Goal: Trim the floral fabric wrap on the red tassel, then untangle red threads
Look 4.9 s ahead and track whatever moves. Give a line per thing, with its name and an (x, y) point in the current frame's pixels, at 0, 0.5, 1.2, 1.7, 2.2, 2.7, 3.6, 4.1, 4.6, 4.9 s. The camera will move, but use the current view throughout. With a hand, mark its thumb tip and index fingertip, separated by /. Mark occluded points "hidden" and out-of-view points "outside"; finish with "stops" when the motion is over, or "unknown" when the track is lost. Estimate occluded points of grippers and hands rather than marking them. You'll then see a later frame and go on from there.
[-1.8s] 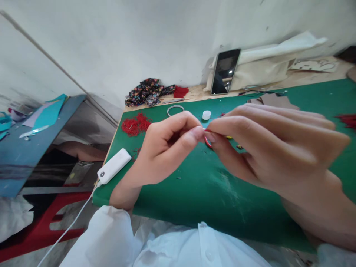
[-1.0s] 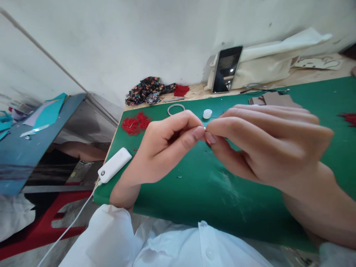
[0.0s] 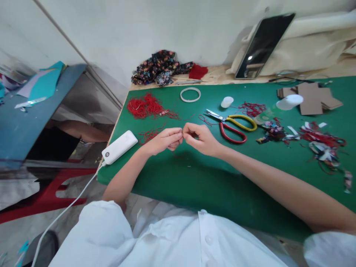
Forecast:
small red thread tassel: (183, 135) (185, 137) (196, 149) (182, 135) (193, 147) (196, 148) stops
left hand: (188, 134)/(179, 141) (190, 134)/(185, 141) (199, 148)/(195, 156) (184, 130)/(185, 138) (198, 141)/(192, 149) (199, 144)/(194, 152) (198, 145)/(195, 152) (199, 147)/(195, 154) stops
right hand: (185, 136)/(189, 140) (181, 128)/(185, 133) (175, 122)/(176, 125) (202, 139)/(206, 144) (195, 149)/(197, 151) (197, 149)/(198, 147) (199, 147)/(200, 151) (199, 146)/(200, 151) (199, 149)/(196, 145) (198, 150)/(197, 150)

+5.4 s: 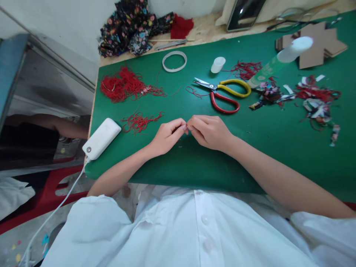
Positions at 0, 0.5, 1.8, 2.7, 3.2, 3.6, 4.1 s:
small red thread tassel: (187, 128) (188, 131) (184, 146) (186, 147) stops
pile of floral fabric scraps: (304, 97) (304, 97) (304, 97) (304, 97) (304, 97) (290, 95) (290, 100)
left hand: (189, 125)/(186, 134) (188, 130)/(186, 137) (191, 134)/(189, 143) (196, 137)/(193, 146) stops
right hand: (189, 126)/(189, 132) (190, 127)/(193, 135) (175, 113)/(177, 115) outside/(329, 35) (269, 95)/(277, 79) (292, 97)/(288, 93) (278, 86)/(280, 85)

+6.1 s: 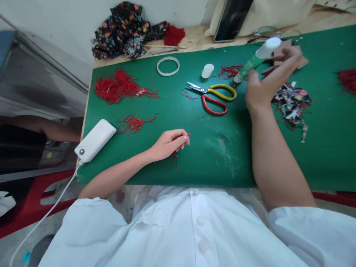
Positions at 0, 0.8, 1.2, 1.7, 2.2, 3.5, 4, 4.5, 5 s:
small red thread tassel: (180, 148) (183, 148) (182, 148) (173, 142) (169, 134) (166, 124) stops
single red thread: hidden (148, 119) (147, 121) (156, 108) (165, 107) (171, 101) (167, 110) (171, 118) (172, 117)
left hand: (190, 136)/(187, 144) (190, 143)/(189, 151) (190, 141)/(188, 149) (182, 123)/(181, 130) (171, 116)/(173, 121) (165, 110)/(165, 119) stops
right hand: (250, 75)/(276, 48) (153, 120)/(149, 115) (148, 119)/(149, 120) (157, 90)/(162, 96) (158, 90)/(163, 93) (172, 81)/(179, 86) (169, 107)/(163, 107) (175, 115)/(177, 118) (176, 115)/(176, 120)

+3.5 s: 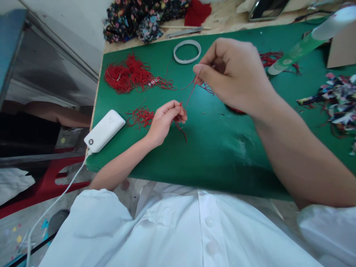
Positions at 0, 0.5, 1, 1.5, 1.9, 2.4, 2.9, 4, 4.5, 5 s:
single red thread: (191, 93) (183, 104) (187, 113) (188, 112) (185, 111) (181, 109) (173, 103) (176, 112) (176, 102) (175, 99)
left hand: (182, 103)/(180, 114) (183, 104)/(181, 113) (184, 103)/(181, 114) (181, 103)/(180, 113) (183, 104)/(181, 114) (174, 96)/(171, 108) (174, 93)/(173, 105) (172, 95)/(173, 103) (178, 95)/(175, 104) (177, 92)/(176, 104)
right hand: (195, 68)/(203, 75) (186, 100)/(179, 100) (192, 110)/(194, 114) (193, 110)/(192, 115) (188, 110)/(184, 111) (185, 106)/(184, 110) (175, 105)/(175, 106) (178, 122)/(183, 125) (179, 101)/(180, 105) (179, 100)/(180, 103)

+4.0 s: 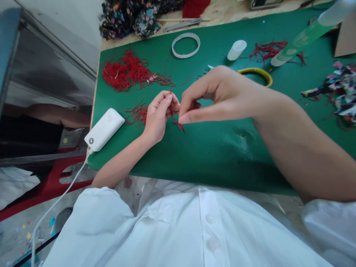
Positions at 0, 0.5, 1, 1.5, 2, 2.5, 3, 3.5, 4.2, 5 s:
small red thread tassel: (174, 115) (176, 117) (176, 116) (177, 117) (178, 117) (179, 117) (178, 117) (178, 117) (178, 117) (180, 120)
single red thread: (175, 108) (174, 98) (174, 95) (175, 95) (177, 95) (178, 96) (177, 96) (176, 95) (176, 94) hidden
left hand: (170, 91)/(172, 99) (176, 91)/(174, 101) (176, 88)/(175, 100) (178, 90)/(175, 100) (180, 91)/(177, 104) (181, 93)/(177, 103) (182, 94)/(177, 105) (178, 92)/(175, 105) (179, 89)/(177, 104) (187, 94)/(180, 110)
right hand: (177, 118)/(182, 121) (177, 97)/(178, 101) (178, 96)/(179, 99) (176, 97)/(179, 99) (179, 95)/(182, 98) (176, 100)/(182, 97) (176, 94)/(186, 103) (177, 100)/(180, 97) (178, 92)/(179, 95) (176, 100)/(184, 104)

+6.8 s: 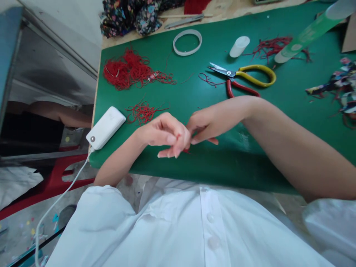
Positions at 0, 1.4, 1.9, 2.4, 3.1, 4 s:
small red thread tassel: (184, 145) (186, 131) (183, 128) (186, 129) (224, 96) (220, 103)
left hand: (177, 138)/(170, 150) (197, 108)/(193, 117) (191, 105)/(189, 112) (194, 105)/(192, 114) (224, 94)/(218, 105) (221, 103)/(213, 113)
right hand: (188, 146)/(183, 152) (218, 100)/(211, 90) (214, 100)/(211, 94) (221, 92)/(218, 94) (231, 98)/(228, 102) (225, 105)/(221, 113)

